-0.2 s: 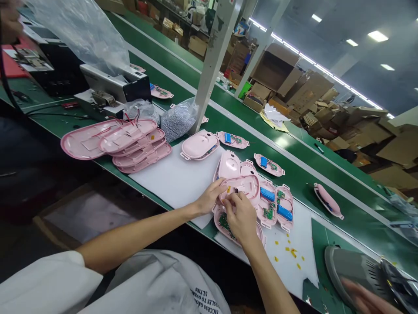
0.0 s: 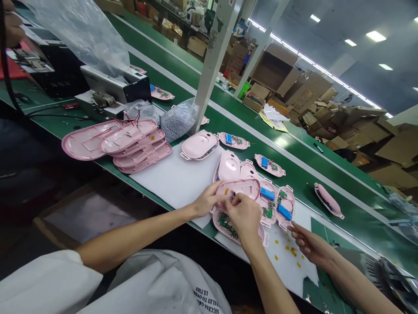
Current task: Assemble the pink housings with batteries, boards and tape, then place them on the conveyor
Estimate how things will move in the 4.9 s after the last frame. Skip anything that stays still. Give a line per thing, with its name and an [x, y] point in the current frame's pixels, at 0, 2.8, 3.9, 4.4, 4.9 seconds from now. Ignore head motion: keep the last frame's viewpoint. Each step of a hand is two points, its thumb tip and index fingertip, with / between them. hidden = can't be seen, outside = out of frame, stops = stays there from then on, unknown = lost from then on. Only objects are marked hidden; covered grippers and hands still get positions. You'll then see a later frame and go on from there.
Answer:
pink lid with wires: [240, 190] [315, 184] stops
pink housing base with battery and board: [268, 166] [235, 217] stops
left hand: [228, 197]/[232, 187] [234, 195]/[229, 192] [238, 193]/[232, 181] unknown

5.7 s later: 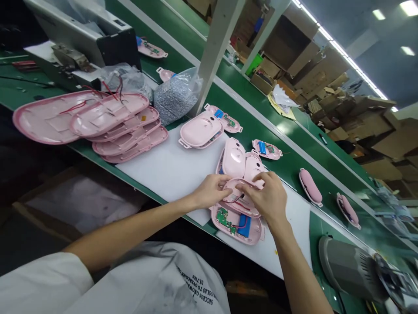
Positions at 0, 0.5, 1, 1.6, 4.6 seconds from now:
pink lid with wires: [242, 195] [244, 191] [246, 186] [247, 192] [328, 179]
pink housing base with battery and board: [266, 149] [266, 149] [266, 149] [266, 149] [234, 208]
right hand: [239, 184]/[248, 185] [379, 254]/[355, 246] [368, 245]/[355, 243] [235, 202]/[231, 208] outside

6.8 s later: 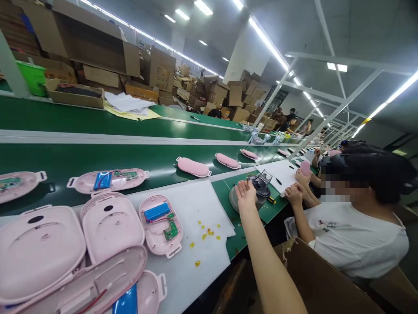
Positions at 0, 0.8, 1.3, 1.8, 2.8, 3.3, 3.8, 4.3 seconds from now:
right hand: [249, 181]/[245, 182] [265, 186]/[265, 189] [208, 214]/[207, 209] [233, 214]/[233, 212] outside outside outside outside

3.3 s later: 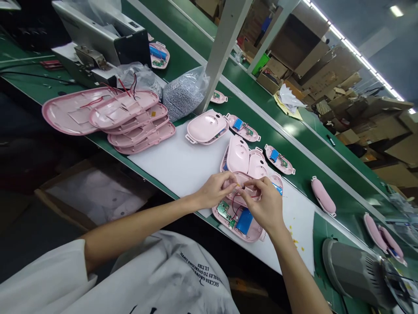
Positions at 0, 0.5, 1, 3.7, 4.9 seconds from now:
pink lid with wires: [243, 188] [240, 187] [239, 187] [221, 175] [241, 180]
left hand: [238, 184]/[236, 186] [239, 185]/[237, 185] [238, 185]/[236, 173] [238, 173]/[233, 169] [238, 178]/[239, 170]
right hand: [241, 187]/[246, 186] [245, 186]/[243, 188] [238, 180]/[245, 174] [380, 270]/[377, 270] [237, 194]/[233, 196]

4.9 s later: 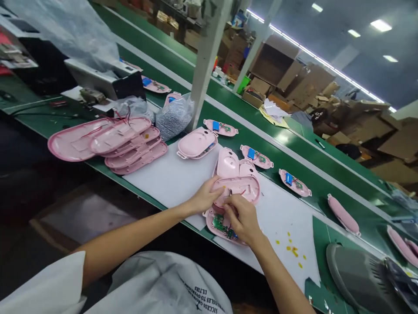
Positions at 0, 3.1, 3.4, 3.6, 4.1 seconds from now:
pink lid with wires: [236, 190] [328, 184] stops
pink lid with wires: hidden hidden hidden [273, 208] [280, 212]
pink housing base with battery and board: [295, 183] hidden [259, 223] [238, 220] [242, 228]

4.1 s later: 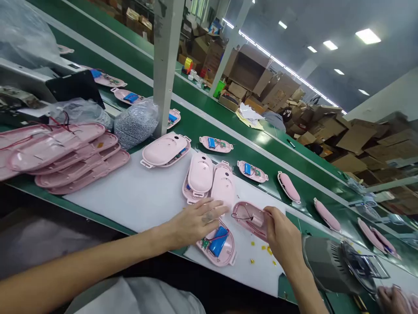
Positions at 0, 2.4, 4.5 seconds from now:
pink lid with wires: [251, 219] [219, 200] hidden
pink housing base with battery and board: [216, 242] [225, 230] [225, 230]
left hand: [214, 222]/[216, 225] [211, 203]/[207, 191] unknown
right hand: [265, 214]/[261, 213] [351, 265]/[350, 265] [310, 237]/[308, 237]

